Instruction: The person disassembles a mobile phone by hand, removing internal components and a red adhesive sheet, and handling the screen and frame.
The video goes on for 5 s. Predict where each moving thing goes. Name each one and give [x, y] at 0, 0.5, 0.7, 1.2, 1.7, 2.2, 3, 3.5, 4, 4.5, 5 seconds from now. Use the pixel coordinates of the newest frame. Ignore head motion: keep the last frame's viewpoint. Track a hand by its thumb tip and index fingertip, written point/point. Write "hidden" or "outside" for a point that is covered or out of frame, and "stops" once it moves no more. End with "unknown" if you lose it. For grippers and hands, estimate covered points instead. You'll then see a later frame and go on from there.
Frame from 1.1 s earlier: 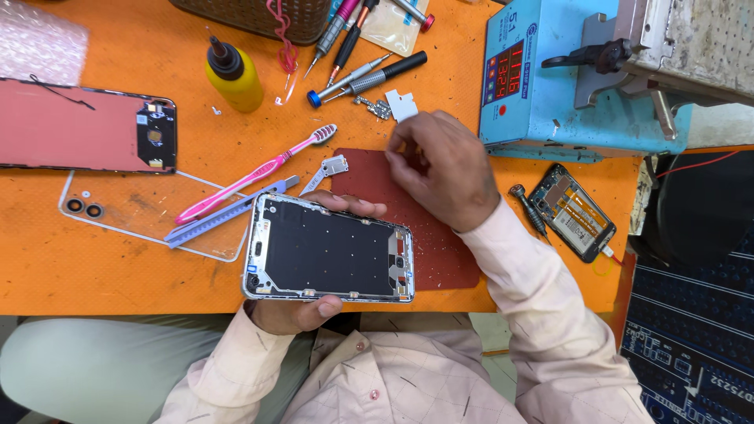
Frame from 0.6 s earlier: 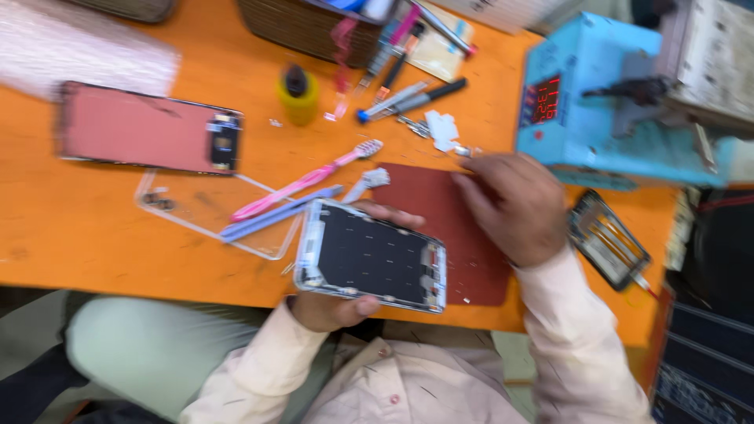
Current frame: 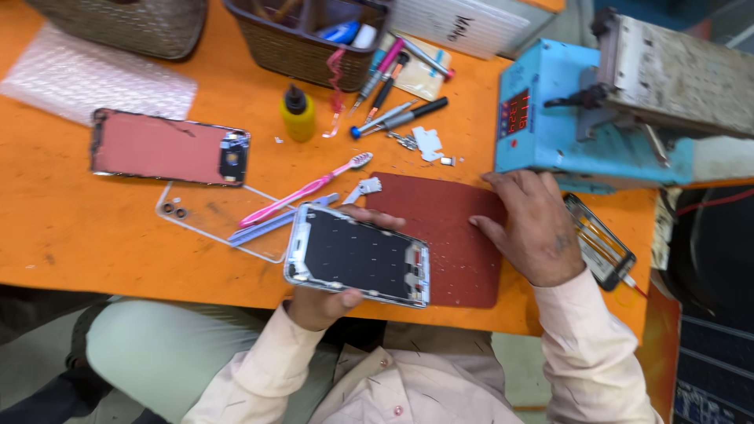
phone frame with black inner panel: [357, 256] [291, 257] [287, 256] [280, 253] [277, 256] [280, 263] [314, 284] [297, 284] [279, 289] [263, 289] [231, 297]
dark red rubber mat: [436, 239] [428, 233] [424, 235] [424, 235] [426, 234] [453, 256] outside outside [624, 405] [592, 409] [490, 345]
small silver rectangular plate: [370, 185] [370, 185] [370, 185] [360, 162] [357, 157] stops
left hand: [363, 292]/[366, 217] [291, 304]/[295, 210] [288, 301]/[291, 208] [281, 298]/[285, 207] [279, 300]/[283, 208] [281, 308]/[281, 212] [314, 328]/[315, 234] [299, 330]/[298, 230] [273, 335]/[281, 236] [264, 338]/[270, 238] [232, 349]/[235, 240]
right hand: [480, 222]/[489, 177] [474, 211]/[485, 190] [466, 193]/[477, 170] [371, 175]/[365, 149] [469, 221]/[473, 186] [505, 254]/[501, 233] [554, 389]/[554, 382] [534, 365]/[534, 358] [532, 364]/[534, 358] [630, 419]/[617, 401] [567, 352]/[599, 342]

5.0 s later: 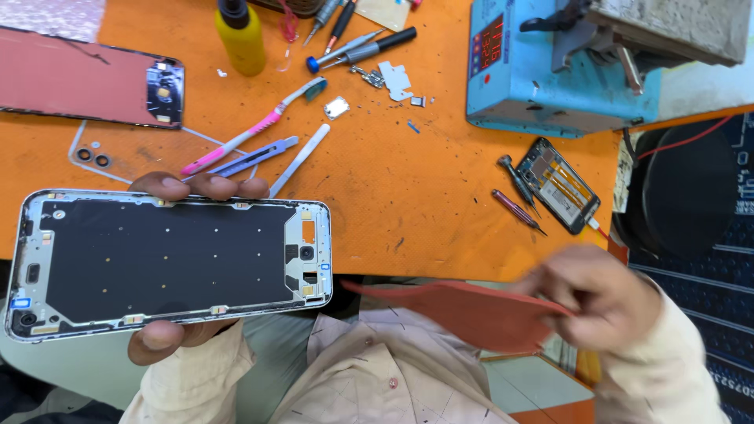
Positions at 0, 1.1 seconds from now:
phone frame with black inner panel: [171, 261] [295, 226]
dark red rubber mat: [471, 311] [381, 204]
left hand: [171, 323]/[177, 194] [259, 261]/[317, 164]
right hand: [551, 317]/[584, 307] [435, 192]/[436, 177]

